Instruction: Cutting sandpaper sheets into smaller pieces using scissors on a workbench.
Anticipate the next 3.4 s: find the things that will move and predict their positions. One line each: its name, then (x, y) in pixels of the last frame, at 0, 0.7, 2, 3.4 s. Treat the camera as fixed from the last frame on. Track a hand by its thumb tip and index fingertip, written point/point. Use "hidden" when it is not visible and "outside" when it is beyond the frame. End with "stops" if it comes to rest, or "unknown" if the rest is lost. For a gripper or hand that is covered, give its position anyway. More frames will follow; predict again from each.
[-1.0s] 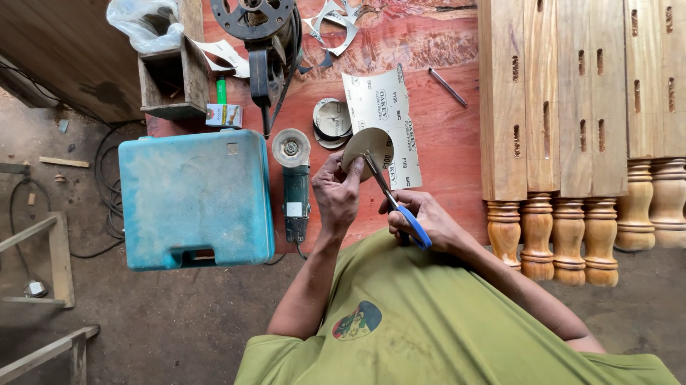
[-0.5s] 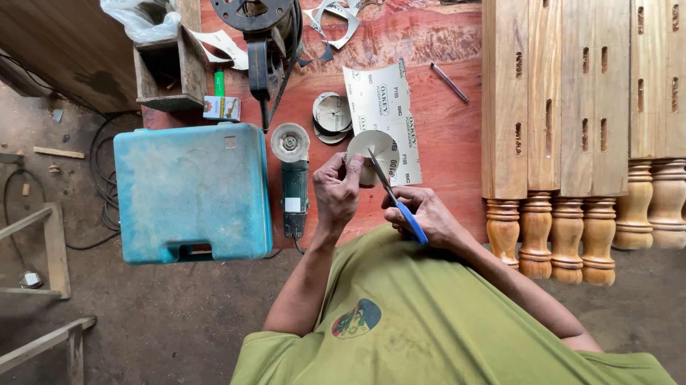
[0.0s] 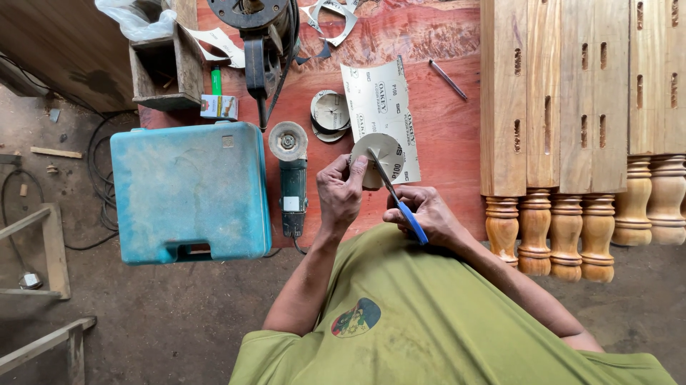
blue-handled scissors: (396, 198) (411, 195) (435, 156) (414, 186)
round sandpaper disc: (376, 159) (366, 157) (322, 100) (322, 100)
printed sandpaper sheet: (379, 115) (379, 115) (413, 98) (400, 98)
left hand: (364, 156)/(369, 165) (355, 159)/(359, 175) (386, 153)/(385, 147) (372, 129)/(372, 143)
right hand: (383, 216)/(386, 211) (409, 209)/(408, 207) (411, 165)/(425, 153) (404, 197)/(400, 191)

